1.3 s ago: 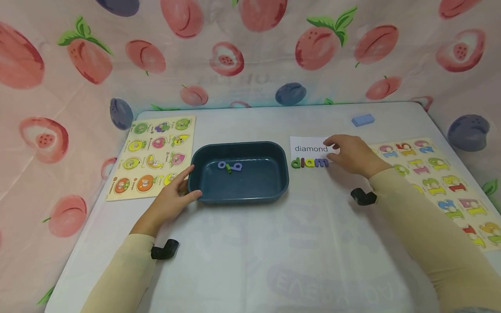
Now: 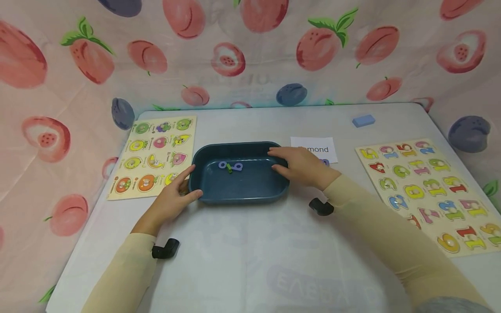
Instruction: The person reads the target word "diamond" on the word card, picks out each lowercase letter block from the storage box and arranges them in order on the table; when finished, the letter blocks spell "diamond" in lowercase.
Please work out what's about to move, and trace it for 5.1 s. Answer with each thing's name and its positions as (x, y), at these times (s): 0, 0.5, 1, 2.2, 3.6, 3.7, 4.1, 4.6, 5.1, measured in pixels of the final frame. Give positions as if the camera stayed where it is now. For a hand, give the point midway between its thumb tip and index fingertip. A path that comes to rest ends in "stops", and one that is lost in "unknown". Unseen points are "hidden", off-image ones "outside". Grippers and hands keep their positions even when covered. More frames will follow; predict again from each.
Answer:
right hand: (272, 161) (251, 168) (240, 170) (227, 156) (224, 166) (223, 167) (221, 168) (220, 171) (224, 157)

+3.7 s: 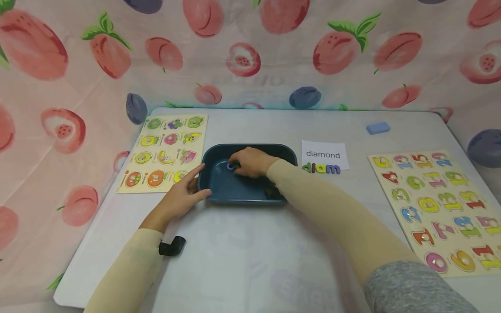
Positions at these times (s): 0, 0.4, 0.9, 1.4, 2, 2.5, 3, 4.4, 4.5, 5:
purple letter o block: (231, 165) (230, 167) (232, 168) (236, 157) (272, 154) (306, 156) (336, 162) (345, 169) stops
right hand: (233, 167) (231, 168) (230, 171) (235, 158) (272, 153) (305, 157) (335, 161) (344, 167) stops

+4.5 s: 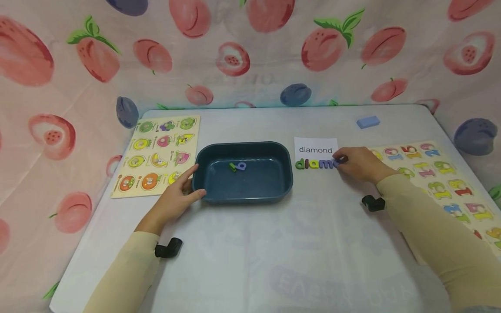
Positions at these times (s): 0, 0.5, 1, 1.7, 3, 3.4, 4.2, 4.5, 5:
right hand: (336, 162) (336, 163) (337, 163) (337, 163) (268, 159) (240, 168) (235, 174) stops

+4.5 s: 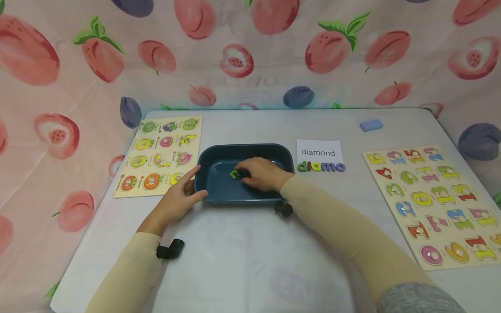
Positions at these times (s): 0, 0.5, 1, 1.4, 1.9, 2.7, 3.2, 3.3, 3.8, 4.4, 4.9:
green letter n block: (234, 174) (235, 175) (238, 180) (239, 181) (238, 181) (282, 165) (322, 156) (331, 155) (350, 160) (351, 165) (350, 166)
right hand: (240, 175) (240, 178) (239, 179) (240, 181) (240, 180) (284, 165) (324, 156) (332, 156) (350, 159) (352, 164) (351, 166)

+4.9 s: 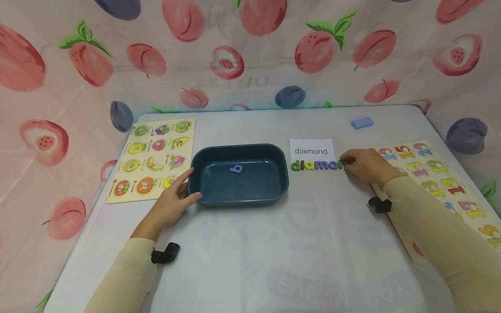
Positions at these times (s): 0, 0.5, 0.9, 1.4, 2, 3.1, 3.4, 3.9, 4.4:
right hand: (343, 164) (344, 164) (344, 164) (346, 155) (312, 150) (246, 170) (241, 172) stops

